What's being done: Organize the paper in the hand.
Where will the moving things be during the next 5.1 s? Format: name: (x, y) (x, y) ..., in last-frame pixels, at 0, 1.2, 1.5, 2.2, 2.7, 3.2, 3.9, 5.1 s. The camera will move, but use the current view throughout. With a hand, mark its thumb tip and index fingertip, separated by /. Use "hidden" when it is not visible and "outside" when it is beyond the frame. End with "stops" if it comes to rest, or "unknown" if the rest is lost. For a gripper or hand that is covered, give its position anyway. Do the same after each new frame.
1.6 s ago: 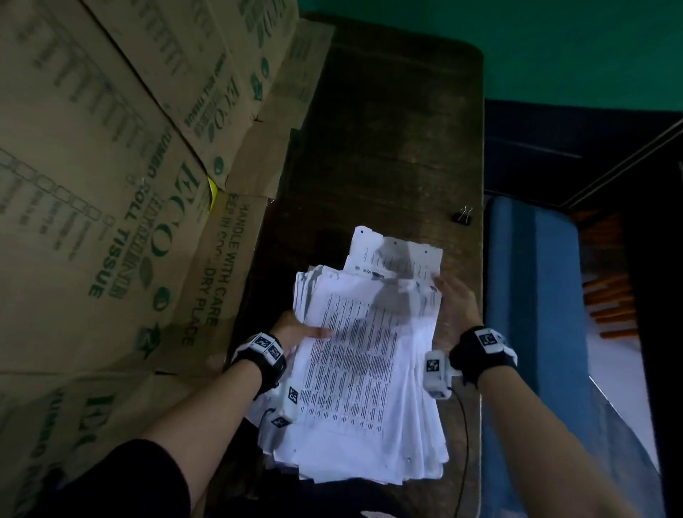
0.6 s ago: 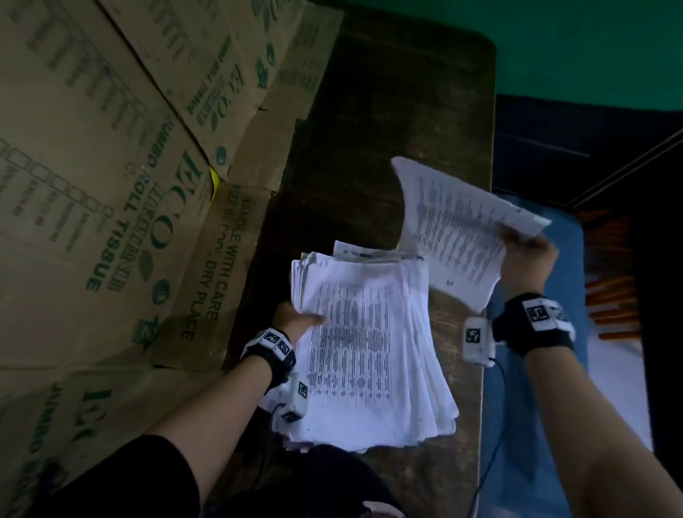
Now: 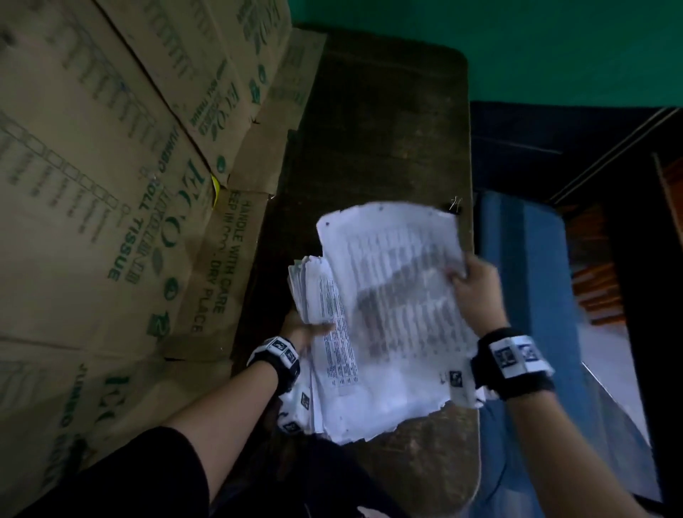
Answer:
stack of printed white papers: (333, 358) (405, 297) (418, 288) (423, 283) (419, 267) (422, 281) (401, 318) (364, 328)
left hand: (341, 321)/(310, 311) (359, 305)/(343, 284) (370, 304)/(348, 270) (380, 297)/(352, 249) (389, 263)/(369, 236) (371, 282)/(362, 254) (355, 293)/(355, 282) (312, 321)/(295, 305)
right hand: (446, 269)/(443, 269) (451, 299)/(457, 289) (470, 297)/(478, 274) (477, 306)/(493, 246) (452, 279)/(466, 258) (467, 276)/(483, 252) (422, 281)/(422, 252) (418, 320)/(420, 320)

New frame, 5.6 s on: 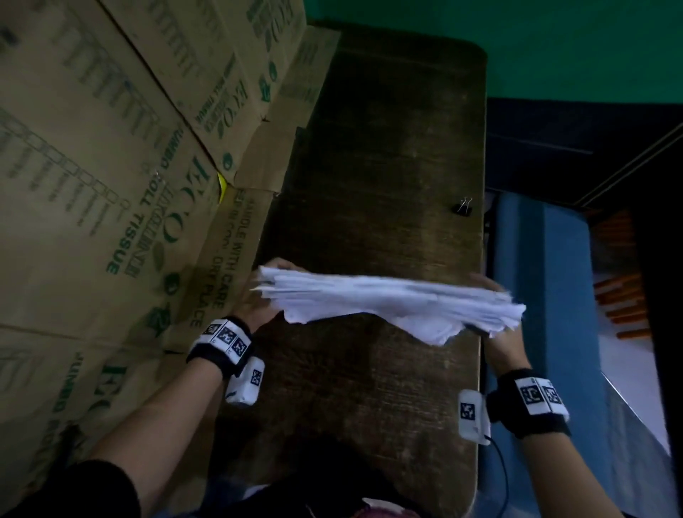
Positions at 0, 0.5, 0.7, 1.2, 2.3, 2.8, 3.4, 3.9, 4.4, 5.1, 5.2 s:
stack of printed white papers: (390, 302) (390, 279) (400, 232) (385, 294) (383, 338) (375, 328) (397, 228) (381, 253) (384, 275) (366, 351) (365, 352)
left hand: (277, 283)/(291, 269) (319, 268)/(309, 252) (322, 241)/(312, 224) (310, 278)/(300, 258) (364, 324)/(363, 286) (333, 313)/(328, 286) (336, 253)/(325, 236) (335, 265)/(314, 242) (341, 276)/(325, 248) (320, 322)/(320, 307) (320, 320)/(319, 304)
right hand: (475, 284)/(481, 277) (470, 287)/(463, 290) (468, 276)/(472, 266) (456, 312)/(449, 303) (400, 267)/(386, 260) (452, 315)/(455, 287) (470, 248)/(479, 228) (430, 271)/(444, 251) (426, 289)/(443, 270) (369, 342)/(331, 318) (365, 343)/(323, 331)

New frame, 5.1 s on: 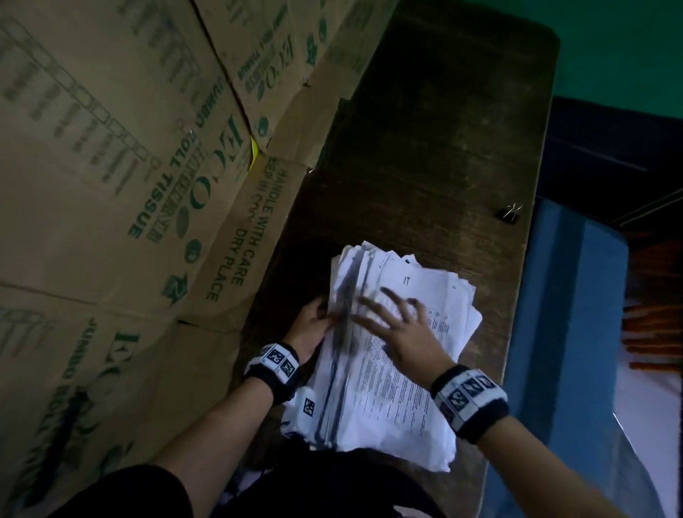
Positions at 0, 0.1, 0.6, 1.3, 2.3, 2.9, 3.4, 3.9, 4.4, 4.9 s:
stack of printed white papers: (390, 355) (388, 356) (392, 360) (394, 350) (400, 350) (392, 360) (404, 360) (408, 358) (406, 356) (429, 345)
left hand: (343, 316)/(345, 300) (344, 314)/(344, 297) (342, 307)/(336, 296) (344, 302)/(345, 294) (366, 340)/(364, 312) (370, 334)/(358, 307) (484, 359)/(439, 303) (425, 319)/(417, 292) (423, 322)/(418, 301) (423, 319)/(414, 294)
right hand: (394, 346)/(358, 316) (389, 347)/(347, 327) (396, 346)/(371, 331) (373, 335)/(359, 333) (454, 345)/(478, 319) (476, 320)/(479, 306) (473, 324)/(465, 316) (485, 308)/(482, 307) (436, 336)/(447, 325) (502, 329)/(512, 319)

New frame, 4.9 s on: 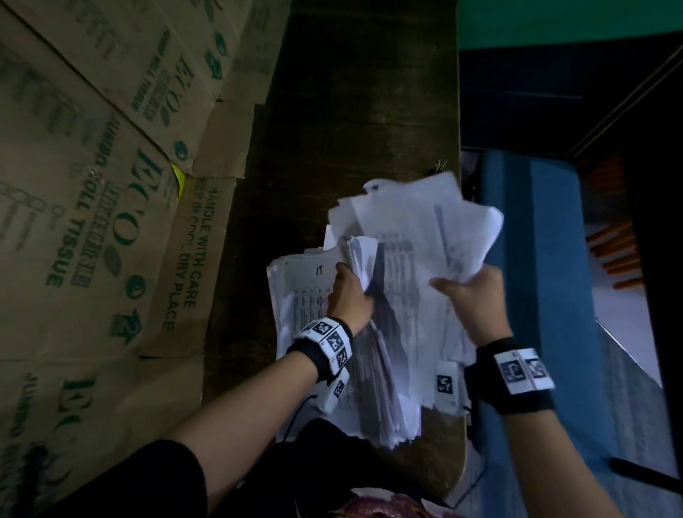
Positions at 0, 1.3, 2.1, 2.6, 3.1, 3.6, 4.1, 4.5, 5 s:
stack of printed white papers: (374, 315) (337, 319) (343, 333) (349, 334) (351, 331) (365, 329) (354, 338) stops
left hand: (367, 292)/(353, 272) (313, 277)/(299, 236) (293, 320)/(284, 286) (307, 325)/(276, 302) (302, 315)/(286, 288) (338, 304)/(323, 266) (310, 317)/(287, 290) (319, 324)/(303, 292) (318, 329)/(285, 294)
right hand: (432, 282)/(438, 269) (419, 253)/(406, 215) (381, 327)/(385, 297) (378, 318)/(415, 294) (386, 319)/(399, 296) (399, 321)/(415, 307) (388, 331)/(419, 303) (389, 336)/(411, 322) (384, 333)/(414, 309)

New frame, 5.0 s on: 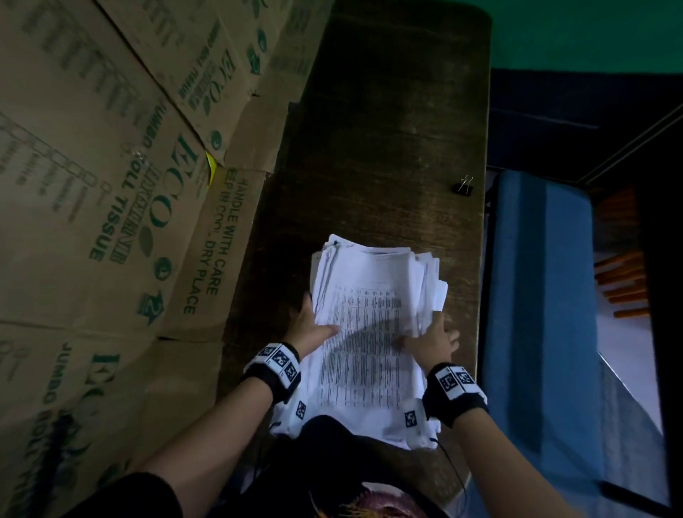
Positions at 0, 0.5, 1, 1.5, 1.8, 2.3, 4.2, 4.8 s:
stack of printed white papers: (368, 342) (379, 331) (398, 264) (404, 257) (406, 243) (407, 220) (399, 258) (382, 289)
left hand: (339, 327)/(307, 290) (344, 327)/(340, 312) (344, 276)/(330, 240) (336, 246)/(332, 231) (349, 235)/(331, 213) (340, 222)/(330, 196) (333, 240)/(326, 217) (347, 246)/(344, 241)
right hand: (402, 338)/(431, 317) (411, 325)/(421, 312) (443, 293)/(460, 264) (450, 272)/(454, 257) (460, 266)/(489, 221) (449, 244)/(464, 223) (457, 249)/(462, 239) (423, 262)/(433, 261)

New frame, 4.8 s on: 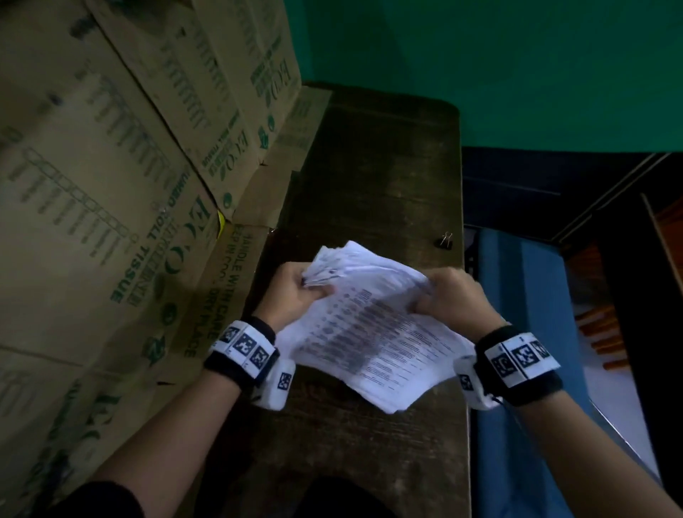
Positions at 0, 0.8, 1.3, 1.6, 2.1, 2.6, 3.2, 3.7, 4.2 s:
stack of printed white papers: (374, 326) (370, 279) (364, 305) (366, 317) (387, 302) (375, 332) (366, 323) (365, 369) (358, 388)
left hand: (343, 288)/(340, 283) (294, 289)/(281, 273) (291, 293)/(286, 281) (294, 308)/(290, 297) (335, 297)/(306, 237) (319, 300)/(312, 302) (303, 327)/(301, 307) (305, 332)/(308, 319) (322, 353)/(313, 337)
right hand: (408, 302)/(417, 301) (446, 317)/(443, 308) (438, 319)/(431, 308) (429, 338)/(426, 327) (435, 271)/(417, 262) (448, 327)/(451, 306) (400, 347)/(405, 332) (395, 369)/(404, 356) (357, 371)/(318, 348)

